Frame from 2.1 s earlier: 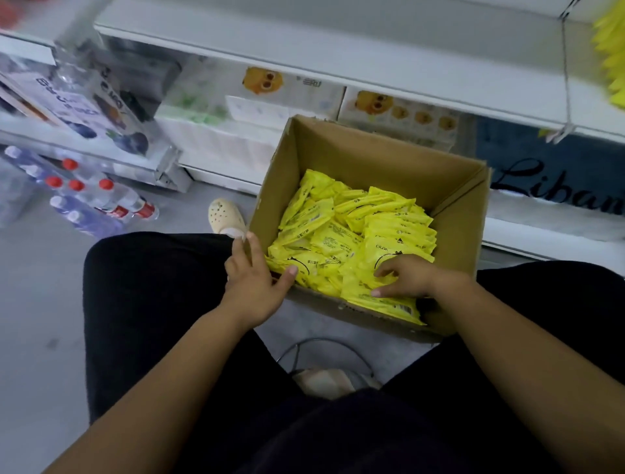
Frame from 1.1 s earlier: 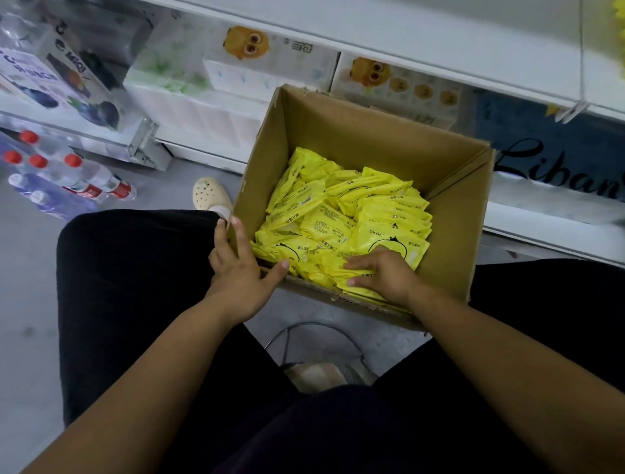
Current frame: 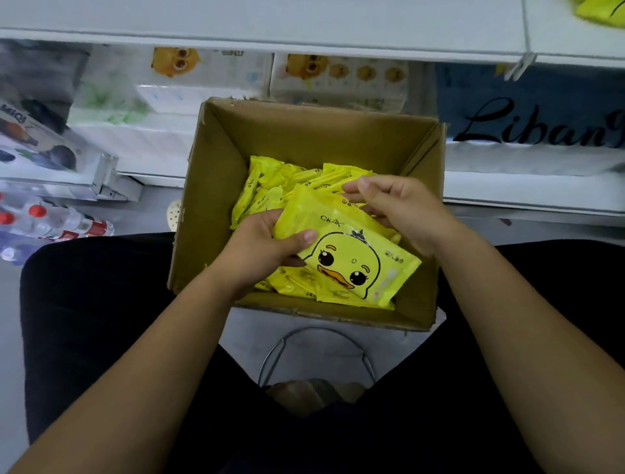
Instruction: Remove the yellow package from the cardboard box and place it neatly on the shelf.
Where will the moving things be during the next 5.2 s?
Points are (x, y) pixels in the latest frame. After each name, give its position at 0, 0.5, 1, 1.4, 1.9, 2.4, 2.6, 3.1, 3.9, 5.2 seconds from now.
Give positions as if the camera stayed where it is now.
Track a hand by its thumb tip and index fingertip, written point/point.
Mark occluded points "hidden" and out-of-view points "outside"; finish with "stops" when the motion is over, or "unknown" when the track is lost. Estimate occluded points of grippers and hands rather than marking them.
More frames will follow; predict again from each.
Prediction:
yellow duck wipes pack: (356, 213) (335, 211) (392, 151) (495, 55) (611, 44) outside outside outside outside outside
yellow duck wipes pack: (348, 254) (269, 213) (402, 85) outside (609, 66) (593, 96) (608, 90) (596, 86) (575, 34) outside
left hand: (313, 233)/(313, 223) (304, 208)/(307, 204) (344, 91)/(352, 142) outside/(455, 26) outside/(556, 13) outside/(613, 23) outside outside/(595, 21) outside/(532, 10) outside
right hand: (358, 183)/(343, 190) (366, 176)/(357, 170) (479, 84)/(434, 91) outside/(543, 58) outside outside outside outside outside/(599, 53) outside

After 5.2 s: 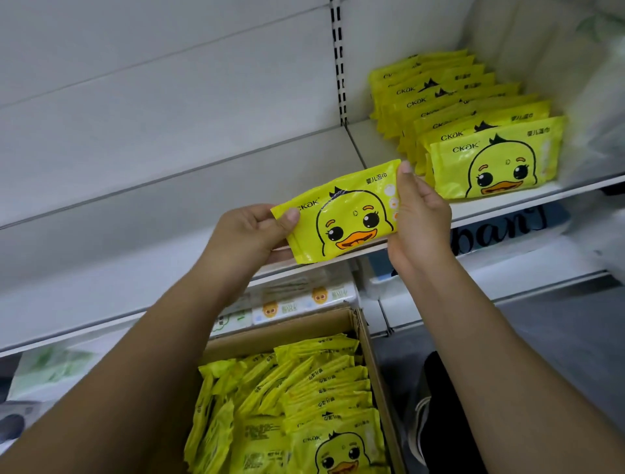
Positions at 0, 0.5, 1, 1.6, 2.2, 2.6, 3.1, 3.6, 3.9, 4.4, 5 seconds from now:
yellow duck wipes pack: (344, 215) (309, 163) (323, 125) (325, 120) (323, 111) (333, 116) stops
yellow duck wipes pack: hidden hidden hidden hidden hidden hidden outside (315, 468) (314, 460) (313, 461) outside
left hand: (293, 212)/(303, 218) (286, 193)/(287, 188) (302, 146)/(294, 151) (331, 137)/(288, 109) (328, 130)/(277, 107) (271, 201)/(253, 195) (121, 473)/(89, 461) outside outside outside outside
right hand: (396, 159)/(382, 169) (363, 173)/(376, 158) (363, 195)/(370, 184) (363, 194)/(371, 184) (362, 195)/(370, 184) (347, 225)/(349, 212) (283, 446)/(289, 414) outside/(322, 416) (319, 473)/(314, 398) outside/(326, 430) outside

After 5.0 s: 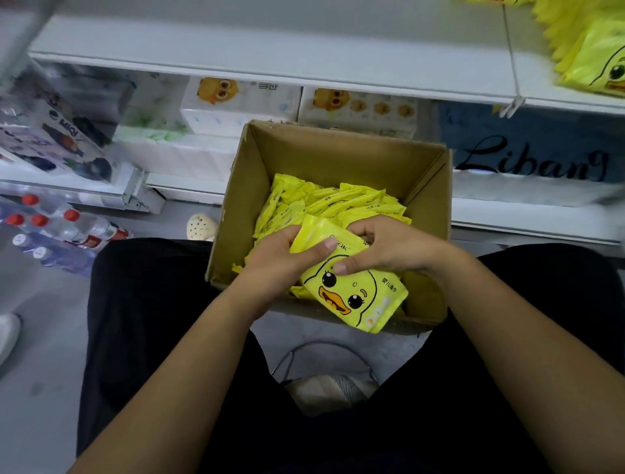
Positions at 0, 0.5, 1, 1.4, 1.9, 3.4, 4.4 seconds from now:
yellow duck wipes pack: (350, 279) (314, 232) (338, 226) (344, 226) (336, 215) (489, 66) outside
yellow duck wipes pack: hidden (254, 226) (339, 290) (350, 295) (345, 280) (418, 128) (494, 42)
left hand: (336, 238)/(328, 234) (281, 199)/(269, 206) (294, 210)/(302, 206) (288, 214)/(317, 224) (275, 206)/(308, 212) (421, 64)/(399, 74) outside
right hand: (333, 268)/(340, 257) (353, 203)/(356, 235) (377, 179)/(365, 183) (390, 175)/(371, 188) (392, 177)/(372, 204) (515, 58)/(516, 58) (528, 6)/(510, 26)

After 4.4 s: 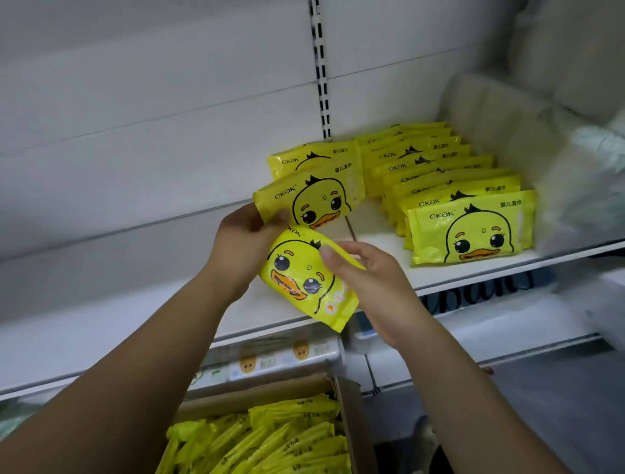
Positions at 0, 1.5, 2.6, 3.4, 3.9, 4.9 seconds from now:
yellow duck wipes pack: (312, 194) (310, 175) stops
yellow duck wipes pack: (310, 277) (320, 256) (294, 270) (306, 249) (321, 199) (324, 180)
left hand: (286, 212)/(291, 209) (257, 238)/(275, 240) (246, 317)/(269, 316) (270, 266)/(264, 258) (301, 199)/(290, 195) (262, 261)/(248, 247)
right hand: (318, 248)/(326, 243) (334, 237)/(336, 237) (353, 255)/(340, 258) (373, 241)/(362, 245) (341, 266)/(347, 255) (320, 289)/(331, 266)

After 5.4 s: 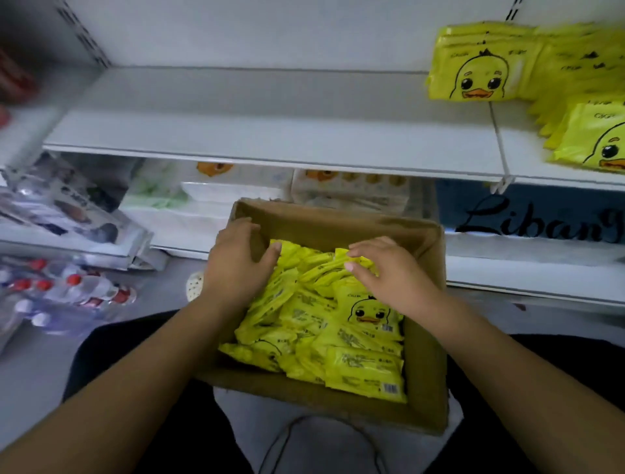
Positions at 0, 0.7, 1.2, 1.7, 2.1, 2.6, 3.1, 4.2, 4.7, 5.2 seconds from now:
yellow duck wipes pack: (271, 298) (257, 298) (289, 267) (293, 267) (290, 330) (282, 360) (283, 370) (304, 386) (285, 361) (286, 349)
yellow duck wipes pack: hidden hidden hidden (311, 280) (312, 340) (314, 354) (329, 277) (299, 305) stops
left hand: (277, 246)/(257, 230) (223, 295)/(212, 302) (221, 293)/(210, 296) (230, 297)/(206, 287) (305, 368)/(292, 306) (297, 354)/(291, 330) (280, 345)/(277, 327) (253, 323)/(276, 334) (235, 333)/(259, 330) (251, 341)/(263, 347)
right hand: (348, 267)/(348, 257) (278, 285)/(292, 290) (318, 258)/(334, 259) (323, 255)/(334, 255) (331, 294)/(335, 300) (332, 312)/(334, 319) (342, 320)/(338, 327) (357, 323)/(359, 308) (356, 326)/(348, 334) (352, 325)/(352, 323)

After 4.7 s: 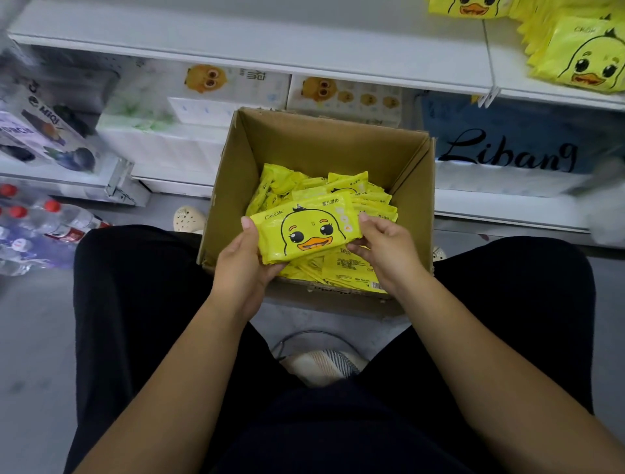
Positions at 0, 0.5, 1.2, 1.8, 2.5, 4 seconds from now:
yellow duck wipes pack: (307, 228) (305, 225) (240, 225) (251, 228) (253, 230) (276, 265)
yellow duck wipes pack: (311, 193) (311, 193) (312, 216) (319, 191) (316, 214) (306, 225)
left hand: (251, 220)/(273, 221) (264, 233)/(273, 242) (222, 226)/(230, 246) (241, 234)/(221, 212) (264, 217)/(282, 232) (278, 229)/(275, 260)
right hand: (360, 217)/(353, 224) (356, 218)/(354, 218) (311, 212)/(337, 212) (315, 193)/(325, 206) (312, 226)/(306, 220) (351, 214)/(344, 220)

